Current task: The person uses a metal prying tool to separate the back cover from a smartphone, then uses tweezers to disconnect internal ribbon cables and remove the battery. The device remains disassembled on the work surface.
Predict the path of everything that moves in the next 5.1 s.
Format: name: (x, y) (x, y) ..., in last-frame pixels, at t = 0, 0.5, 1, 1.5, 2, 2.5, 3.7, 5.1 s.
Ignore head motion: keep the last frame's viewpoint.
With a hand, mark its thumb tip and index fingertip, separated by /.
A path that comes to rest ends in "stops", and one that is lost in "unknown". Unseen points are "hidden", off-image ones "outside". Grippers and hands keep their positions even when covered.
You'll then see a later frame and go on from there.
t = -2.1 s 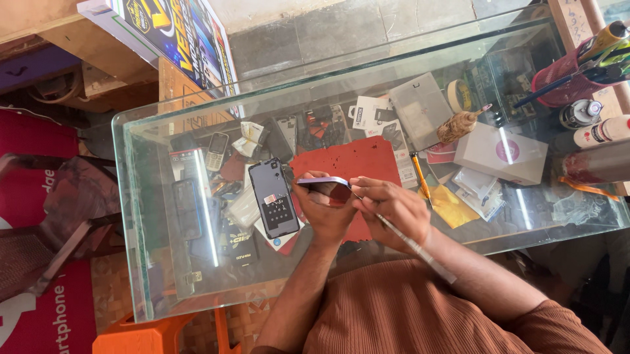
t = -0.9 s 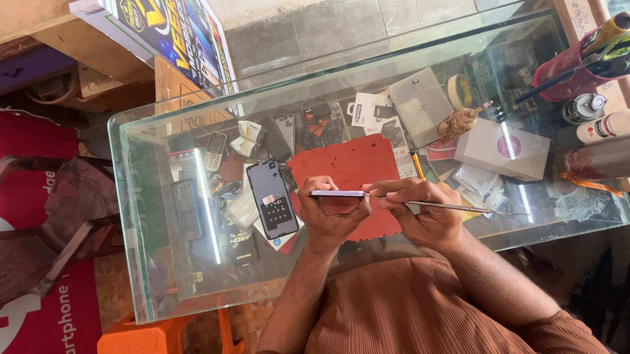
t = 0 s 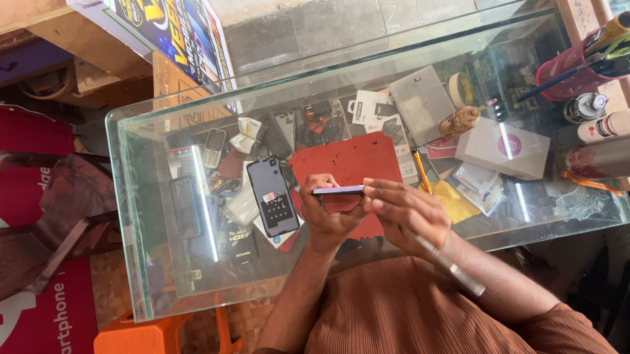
smartphone body with battery and circuit board: (339, 195) (341, 197) (340, 198) (339, 193) (333, 196) (338, 193) (353, 179) (354, 179)
lavender phone back frame: (339, 190) (341, 191) (338, 195) (338, 190) (333, 188) (336, 194) (353, 187) (353, 218)
flat metal prying tool: (438, 259) (442, 163) (430, 259) (385, 277) (439, 208) (381, 208) (384, 198) (379, 160)
left hand: (374, 198)/(327, 186) (369, 193)/(329, 185) (374, 221)/(335, 185) (359, 195)/(334, 182) (363, 198)/(319, 169) (327, 201)/(316, 145) (336, 198)/(314, 166) (324, 218)/(321, 212)
right hand: (369, 200)/(376, 200) (380, 186)/(386, 180) (355, 214)/(362, 210) (350, 218)/(355, 211) (371, 190)/(386, 180) (350, 242)/(347, 176) (371, 211)/(363, 171) (357, 175)/(354, 175)

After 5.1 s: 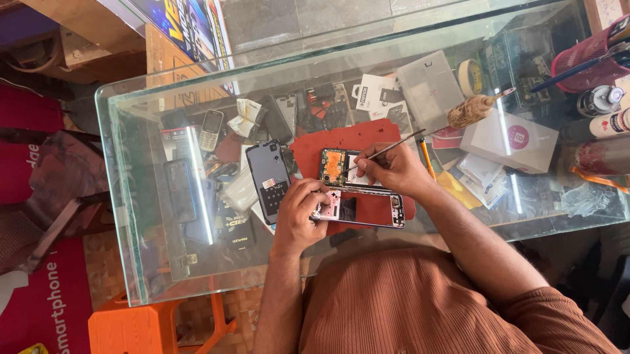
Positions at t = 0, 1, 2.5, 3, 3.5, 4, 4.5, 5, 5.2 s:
smartphone body with battery and circuit board: (358, 168) (359, 170) (359, 174) (359, 175) (364, 167) (352, 190) (365, 198) (370, 199) (370, 199)
lavender phone back frame: (356, 208) (354, 203) (237, 197) stops
flat metal prying tool: (386, 149) (397, 133) (412, 155) (427, 169) stops
left hand: (325, 207)/(323, 201) (320, 205)/(314, 202) (221, 165)/(212, 152) (236, 169)/(219, 156) (270, 181)/(263, 170) (349, 201)/(351, 185) (362, 214)/(359, 192) (365, 226)/(363, 201) (366, 223)/(365, 201)
right hand: (362, 164)/(359, 164) (375, 139)/(375, 154) (426, 178)/(416, 151) (375, 204)/(381, 149) (375, 198)/(393, 157) (380, 200)/(386, 177) (365, 208)/(366, 198) (369, 201)/(375, 191) (373, 204)/(376, 195)

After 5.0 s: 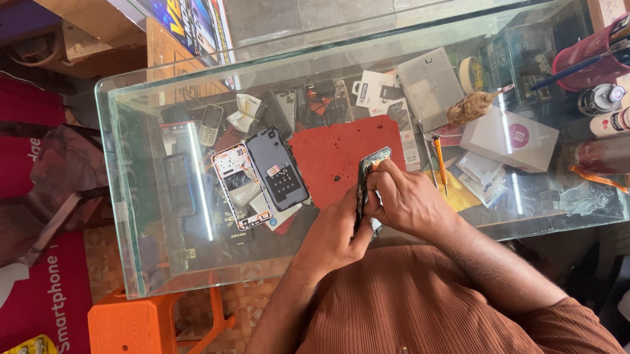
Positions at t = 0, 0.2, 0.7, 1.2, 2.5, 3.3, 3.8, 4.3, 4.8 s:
left hand: (366, 218)/(364, 194) (367, 216)/(367, 194) (366, 218)/(364, 191) (372, 222)/(370, 195) (372, 222)/(373, 193) stops
right hand: (370, 194)/(376, 184) (374, 197)/(378, 187) (374, 196)/(377, 189) (373, 197)/(379, 185) (378, 196)/(384, 188) (384, 192)/(388, 183) (380, 195)/(381, 179) (379, 191)/(383, 185) (378, 187)/(385, 177)

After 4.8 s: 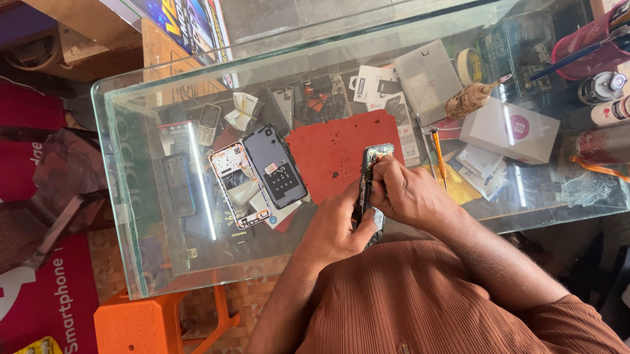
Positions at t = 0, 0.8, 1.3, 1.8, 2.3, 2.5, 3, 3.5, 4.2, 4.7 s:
smartphone body with battery and circuit board: (373, 193) (373, 194) (368, 190) (383, 191) (380, 186) (358, 182) (375, 191) (358, 185) (352, 173) (360, 181)
left hand: (372, 211)/(374, 186) (368, 211)/(373, 180) (359, 194)/(360, 178) (362, 186)/(392, 186) (357, 187)/(389, 181) (334, 182)/(372, 175) (349, 197)/(381, 184) (337, 186)/(366, 172) (329, 176)/(360, 167) (347, 183)/(366, 170)
right hand: (376, 183)/(382, 173) (386, 177)/(393, 169) (404, 172)/(403, 168) (421, 158)/(419, 160) (425, 157)/(427, 158) (466, 145)/(461, 145) (393, 187)/(391, 178) (395, 206)/(387, 203) (443, 176)/(446, 170) (468, 165)/(483, 163)

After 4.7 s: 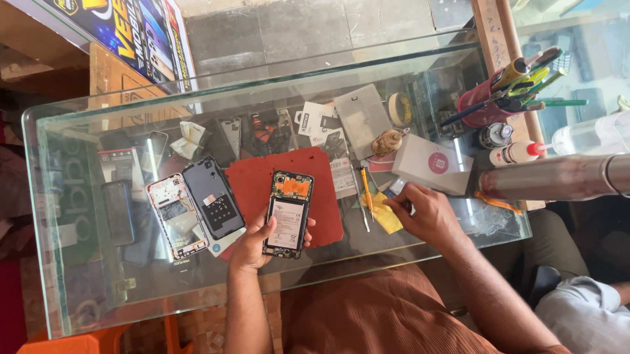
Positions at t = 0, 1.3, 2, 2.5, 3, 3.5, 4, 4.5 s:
smartphone body with battery and circuit board: (287, 214) (284, 209) (283, 207) (275, 220) (287, 229) (291, 228) (294, 226) (296, 225)
long metal tweezers: hidden hidden (404, 168) (393, 204) (377, 253) (335, 251) (348, 232) (351, 219)
left hand: (272, 218)/(296, 203) (267, 210)/(294, 201) (250, 206)/(296, 200) (224, 232)/(296, 207) (239, 257)/(302, 215) (251, 260)/(298, 220) (259, 263)/(299, 220) (266, 256)/(299, 215)
right hand: (388, 201)/(401, 199) (540, 95)/(542, 86) (430, 159)/(440, 152) (333, 202)/(336, 191) (351, 247)/(359, 238) (309, 239)/(317, 233) (324, 232)/(329, 223) (332, 226)/(336, 219)

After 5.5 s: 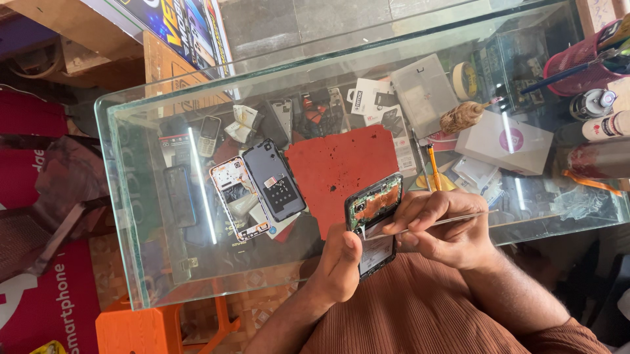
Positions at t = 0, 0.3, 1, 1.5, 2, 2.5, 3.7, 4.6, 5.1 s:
smartphone body with battery and circuit board: (373, 225) (376, 225) (372, 217) (370, 218) (373, 228) (378, 227) (376, 213) stops
long metal tweezers: (428, 224) (425, 217) (421, 203) (441, 196) (483, 168) (446, 233) (439, 219) (425, 206) (426, 208)
left hand: (353, 232)/(381, 233) (351, 230)/(383, 205) (364, 219)/(354, 209) (353, 216)/(350, 216) (347, 215)/(348, 208) (361, 233)/(349, 198) (370, 233)/(356, 220) (370, 236)/(359, 218) (376, 230)/(363, 223)
right hand: (411, 235)/(419, 232) (415, 225)/(419, 221) (404, 209)/(411, 204) (424, 204)/(428, 196) (471, 194)/(446, 188) (407, 234)/(413, 228) (410, 222)/(414, 211) (408, 213)/(411, 207) (411, 218)/(412, 211)

